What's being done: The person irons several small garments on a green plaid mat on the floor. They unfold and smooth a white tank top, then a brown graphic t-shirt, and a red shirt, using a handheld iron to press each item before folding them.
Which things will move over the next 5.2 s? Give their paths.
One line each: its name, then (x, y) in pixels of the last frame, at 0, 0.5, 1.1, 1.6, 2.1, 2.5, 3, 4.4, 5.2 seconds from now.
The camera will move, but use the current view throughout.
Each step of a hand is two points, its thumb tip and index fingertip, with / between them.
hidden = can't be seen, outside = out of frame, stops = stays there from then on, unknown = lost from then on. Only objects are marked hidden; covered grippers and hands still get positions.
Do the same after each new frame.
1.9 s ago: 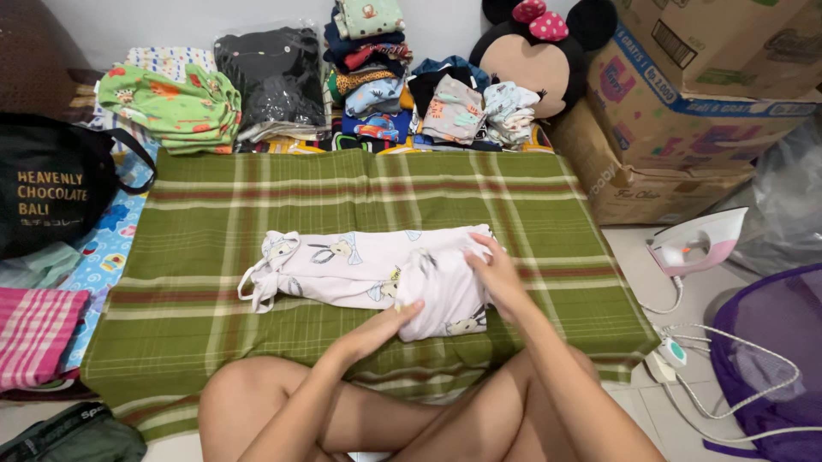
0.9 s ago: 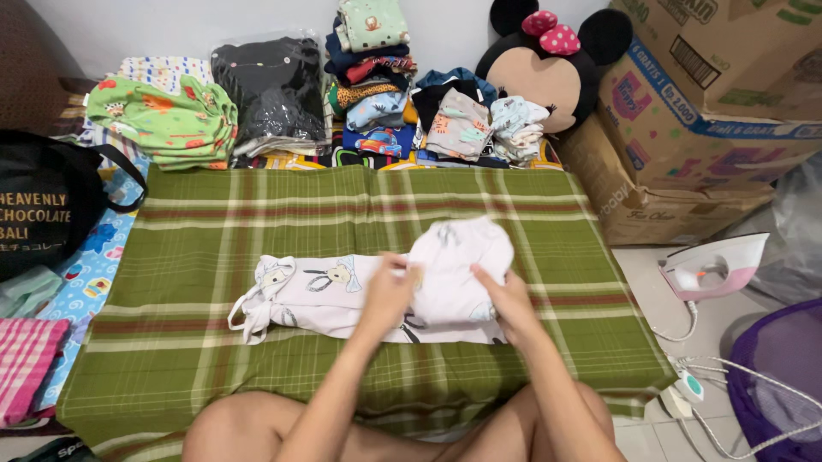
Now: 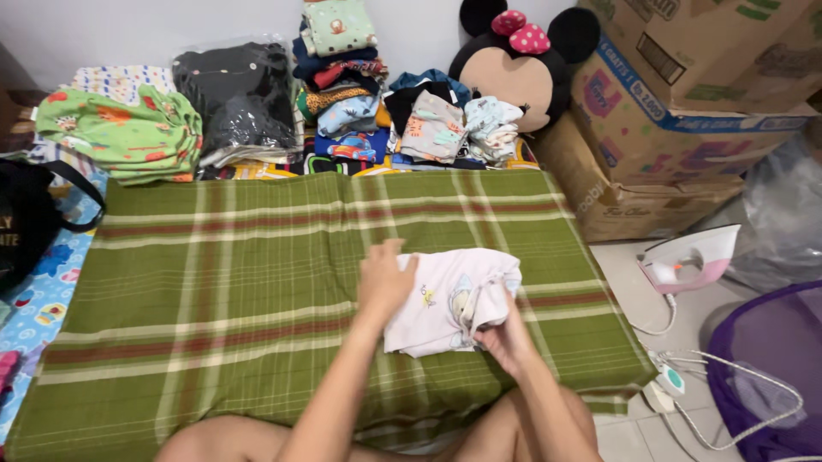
pale pink cartoon-print strappy top: (450, 302) (437, 301) (69, 347) outside outside outside hidden hidden hidden
left hand: (416, 260)/(399, 244) (406, 283)/(419, 282) (109, 380)/(120, 349) outside outside outside outside/(150, 390) outside outside
right hand: (505, 280)/(474, 283) (495, 298)/(487, 291) (167, 292)/(163, 289) (26, 365)/(38, 352) outside outside (248, 394)/(195, 367) outside outside

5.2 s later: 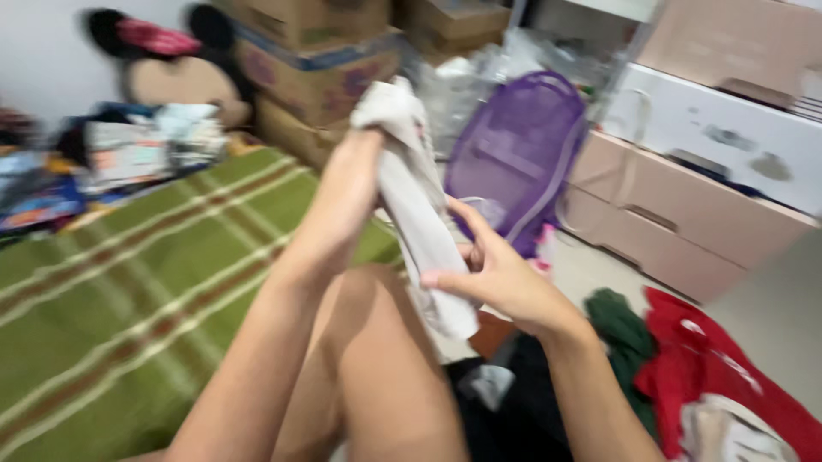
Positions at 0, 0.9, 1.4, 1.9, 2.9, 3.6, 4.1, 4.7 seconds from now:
white tank top: (417, 205) outside (37, 375) (205, 314) (162, 259) (176, 227) (157, 258) (120, 237)
left hand: (373, 132)/(400, 140) outside outside/(5, 346) (92, 284)/(143, 274) (6, 274)/(55, 265) (9, 284)/(73, 266) (106, 324)/(91, 329) outside/(8, 276)
right hand: (433, 279)/(446, 205) outside (67, 311)/(63, 321) (237, 233)/(229, 236) (248, 182)/(256, 194) (230, 113)/(214, 123) (244, 228)/(264, 225) (223, 179)/(245, 178)

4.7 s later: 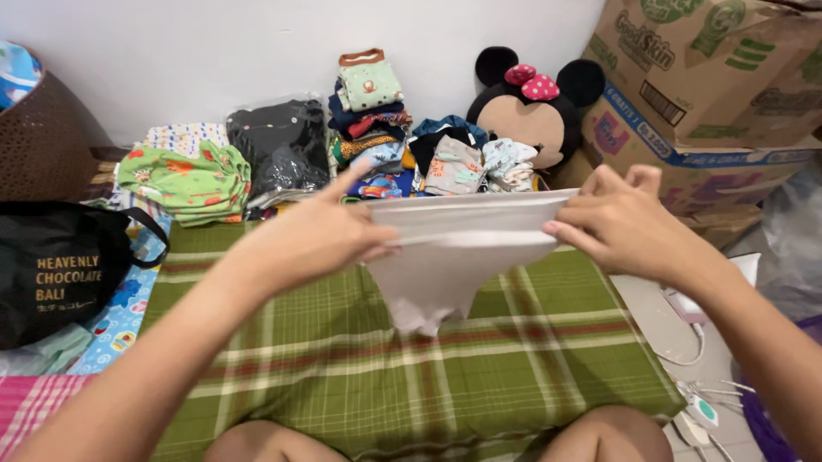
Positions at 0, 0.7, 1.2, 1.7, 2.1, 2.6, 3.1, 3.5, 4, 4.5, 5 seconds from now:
white tank top: (456, 250) (464, 212) (468, 297) (470, 330) (467, 328) (468, 326) (463, 323) (468, 328) (497, 246) (517, 218) (499, 303)
left hand: (381, 254)/(382, 246) (397, 147)/(381, 140) (391, 335)/(402, 332) (481, 327)/(485, 303) (487, 324)/(487, 296) (462, 315)/(464, 291) (430, 397)/(423, 383) (407, 366)/(403, 355) (402, 154)/(432, 149) (424, 210)/(436, 204) (452, 321)/(447, 305)
right hand: (557, 236)/(571, 238) (573, 155)/(576, 144) (562, 338)/(565, 341) (522, 279)/(518, 281) (488, 249)/(494, 254) (483, 253)/(487, 242) (522, 411)/(526, 390) (546, 379)/(545, 368) (613, 191)/(603, 189) (632, 226)/(615, 217) (562, 327)/(557, 326)

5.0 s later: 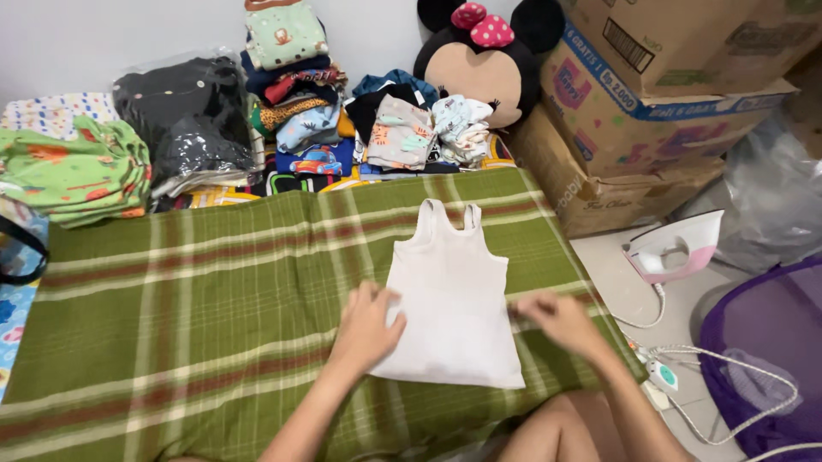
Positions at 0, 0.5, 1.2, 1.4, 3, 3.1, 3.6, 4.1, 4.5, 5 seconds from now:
white tank top: (447, 302) (447, 299) (450, 293) (447, 304) (447, 304) (447, 304) (438, 312) stops
white and pink iron: (674, 248) (674, 248) (674, 248) (674, 248) (674, 252) (673, 243) (558, 239) (440, 264) (446, 329) (623, 240)
left hand: (400, 318)/(394, 299) (417, 251)/(413, 239) (398, 248)/(391, 244) (394, 297)/(381, 306) (387, 296)/(376, 265) (374, 304)/(355, 287) (358, 363)/(349, 371) (339, 382)/(341, 386) (247, 341)/(262, 341) (456, 295)/(454, 286)
right hand: (522, 309)/(517, 308) (470, 207)/(476, 214) (504, 233)/(511, 227) (517, 301)/(527, 309) (674, 253)/(680, 256) (674, 242)/(679, 248) (565, 249)/(575, 223) (418, 262)/(431, 230) (440, 344)/(448, 312) (620, 224)/(630, 224)

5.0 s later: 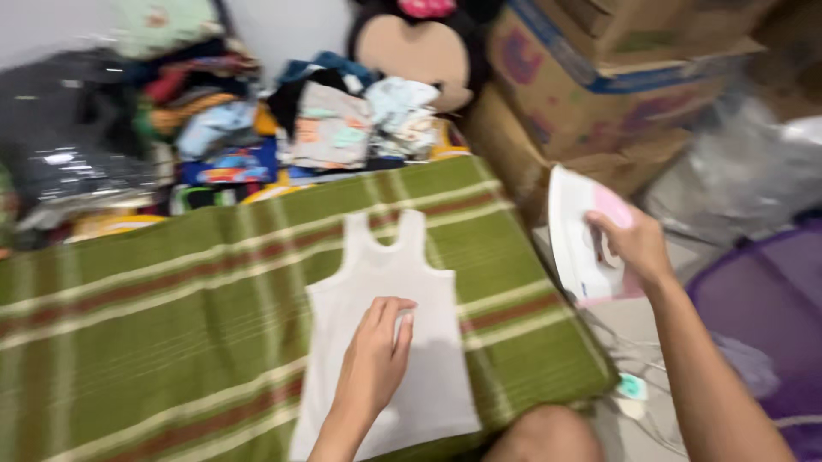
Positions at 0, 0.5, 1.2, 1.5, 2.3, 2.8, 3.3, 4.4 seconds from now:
white tank top: (385, 340) (385, 340) (399, 331) (377, 346) outside outside stops
white and pink iron: (593, 237) (619, 267) (622, 284) stops
left hand: (406, 321)/(405, 309) (461, 328)/(451, 290) (347, 314)/(330, 314) (289, 323)/(289, 326) outside outside (413, 410)/(434, 399) outside
right hand: (590, 218)/(602, 216) (615, 281)/(631, 278) (487, 301)/(490, 308) (441, 291)/(438, 287) outside outside (561, 436)/(539, 399) outside

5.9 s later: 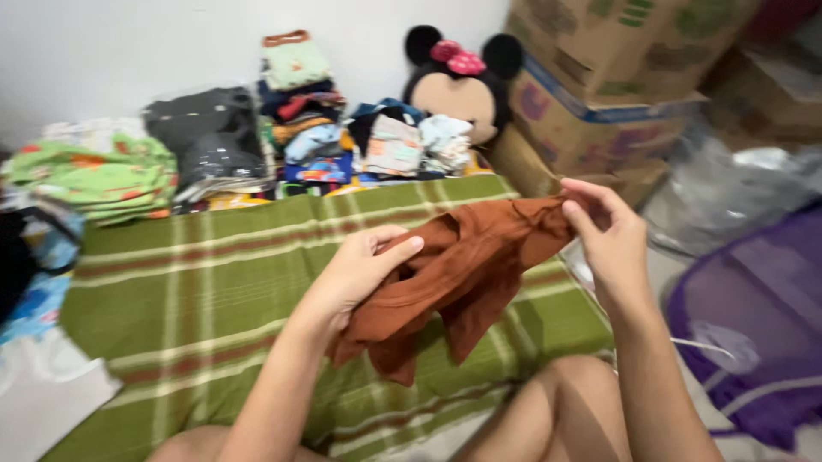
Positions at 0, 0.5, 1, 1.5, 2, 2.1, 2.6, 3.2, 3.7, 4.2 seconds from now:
brown graphic t-shirt: (456, 276) (334, 280) (377, 288) (433, 241) (434, 246) (433, 255) (394, 259) (380, 247) (346, 264) (411, 248)
left hand: (417, 245)/(424, 249) (426, 232)/(425, 225) (338, 217)/(339, 211) (388, 223)/(364, 233) (355, 264)/(360, 250) (349, 267)/(366, 259) (343, 229)/(378, 223) (318, 250)/(313, 231) (310, 259)/(327, 248) (285, 263)/(310, 252)
right hand: (567, 206)/(567, 184) (422, 256)/(430, 252) (368, 248)/(347, 246) (398, 215)/(443, 165) (453, 203)/(454, 190) (467, 200)/(462, 190) (431, 245)/(443, 229) (451, 186)/(433, 190) (348, 283)/(368, 252) (508, 206)/(491, 198)

